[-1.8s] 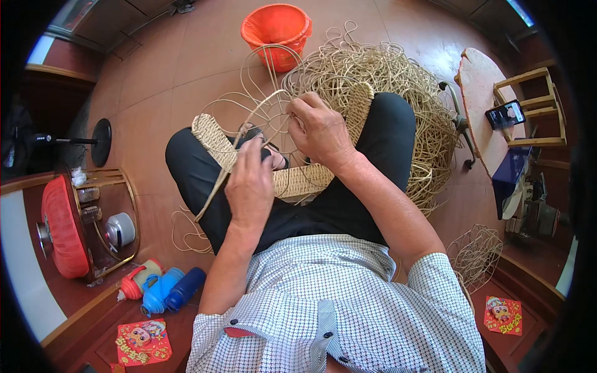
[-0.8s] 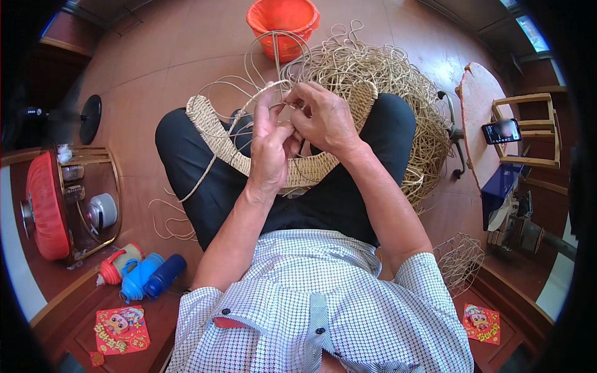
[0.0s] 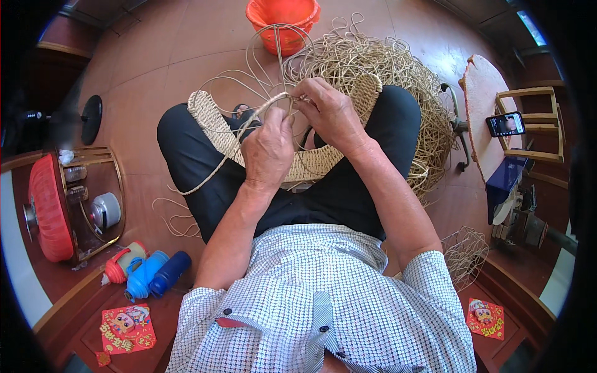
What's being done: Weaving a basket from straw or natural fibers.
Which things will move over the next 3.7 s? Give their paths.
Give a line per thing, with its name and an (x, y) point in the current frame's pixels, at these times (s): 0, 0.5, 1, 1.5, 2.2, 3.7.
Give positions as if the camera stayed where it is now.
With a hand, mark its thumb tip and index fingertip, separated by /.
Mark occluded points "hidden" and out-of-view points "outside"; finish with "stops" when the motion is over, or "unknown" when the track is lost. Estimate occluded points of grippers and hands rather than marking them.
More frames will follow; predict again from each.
partly woven wire basket frame: (286, 129) (284, 127) (281, 115) (284, 124) (278, 119) (281, 117)
long straw weaving strand: (235, 145) (267, 136) (162, 161) (236, 195) (160, 185) (186, 126)
left hand: (288, 117)/(284, 118) (260, 143)/(262, 144) (89, 262)/(83, 255) (221, 163)/(215, 144) (86, 276)/(80, 278) (273, 88)/(269, 85)
right hand: (299, 102)/(300, 92) (290, 104)/(293, 94) (276, 99)/(282, 93) (292, 96)/(299, 92) (286, 92)/(293, 89) (285, 95)/(295, 92)

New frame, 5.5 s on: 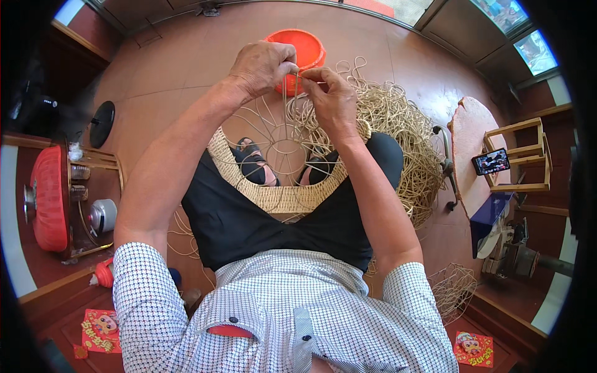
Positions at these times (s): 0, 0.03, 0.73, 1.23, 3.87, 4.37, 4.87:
long straw weaving strand: (297, 89) (297, 89) (294, 87) (286, 87) (137, 133) (254, 168) (142, 163)
right hand: (304, 81)/(304, 75) (303, 80)/(303, 74) (298, 79)/(298, 72) (299, 79)/(296, 72) (286, 69)/(292, 66) (286, 71)/(285, 73) (281, 71)/(286, 77)

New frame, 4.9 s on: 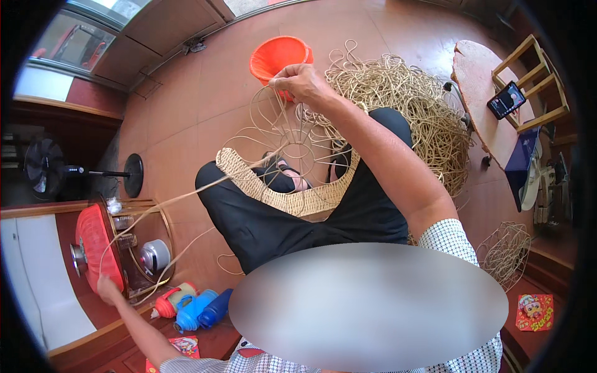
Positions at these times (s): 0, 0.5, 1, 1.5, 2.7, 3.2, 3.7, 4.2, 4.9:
long straw weaving strand: (173, 200) (270, 140) (277, 124) (264, 94) (190, 199) (271, 176) (197, 218) (238, 121) (279, 86)
left hand: (104, 274)/(106, 278) (261, 131)/(260, 127) (264, 95)/(272, 98) (243, 68)/(256, 70) (132, 314)/(128, 317) (263, 197)/(266, 193) (107, 312)/(110, 313) (214, 133)/(207, 120) (276, 75)/(275, 78)
right hand: (266, 83)/(273, 86) (272, 81)/(278, 85) (267, 83)/(268, 88) (266, 88)/(265, 86) (275, 77)/(278, 80) (279, 77)/(281, 80) (271, 78)/(272, 80) (278, 80)/(281, 83) (284, 86)/(285, 90)

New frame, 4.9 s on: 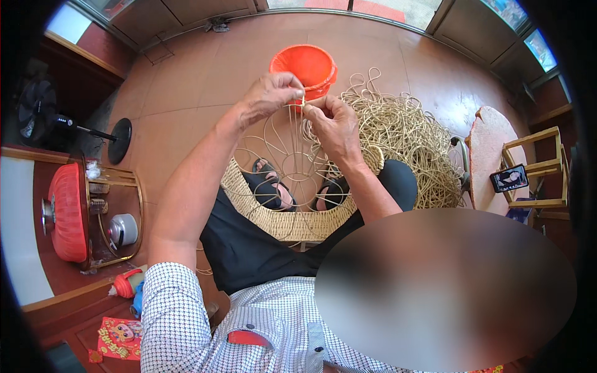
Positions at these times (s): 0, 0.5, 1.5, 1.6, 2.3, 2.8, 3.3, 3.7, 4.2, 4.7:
partly woven wire basket frame: (300, 175) (300, 180) (298, 186) (297, 186) (299, 186) (301, 183) (293, 185) (298, 181) (302, 178) (310, 187)
long straw weaving strand: (302, 104) (299, 129) (294, 174) (293, 174) (301, 183) (307, 221) (284, 193) (285, 219) (203, 202) (233, 224)
left hand: (302, 92)/(300, 93) (296, 128)/(295, 129) (286, 177)/(281, 183) (285, 175)/(276, 178) (243, 99)/(241, 100) (307, 192)/(306, 195) (298, 215)/(300, 216) (273, 235)/(277, 244) (105, 220)/(111, 215) (116, 243)/(116, 238)
right hand: (308, 108)/(308, 111) (310, 112)/(306, 111) (294, 174)/(290, 162) (294, 173)/(289, 168) (305, 190)/(298, 200) (313, 227)/(306, 235) (308, 181)/(306, 169) (299, 175)/(298, 166) (300, 169)/(302, 163) (309, 166)/(308, 160)

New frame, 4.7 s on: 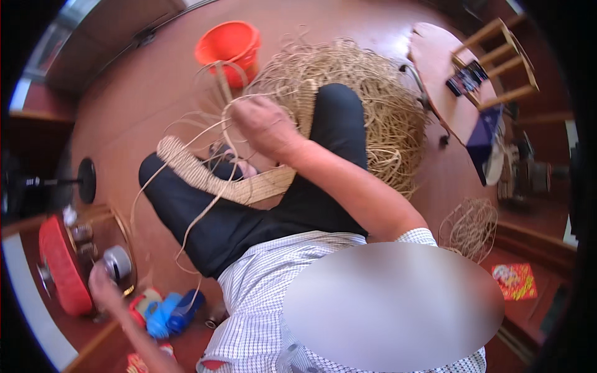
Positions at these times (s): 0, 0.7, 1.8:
partly woven wire basket frame: (243, 145) (226, 145) (229, 149)
long straw weaving strand: (198, 219) (199, 204) (162, 132)
left hand: (101, 285)/(100, 281) (176, 225)/(177, 223) (193, 111)/(199, 107)
right hand: (233, 125)/(229, 119) (222, 131)/(221, 127) (226, 125)/(228, 119)

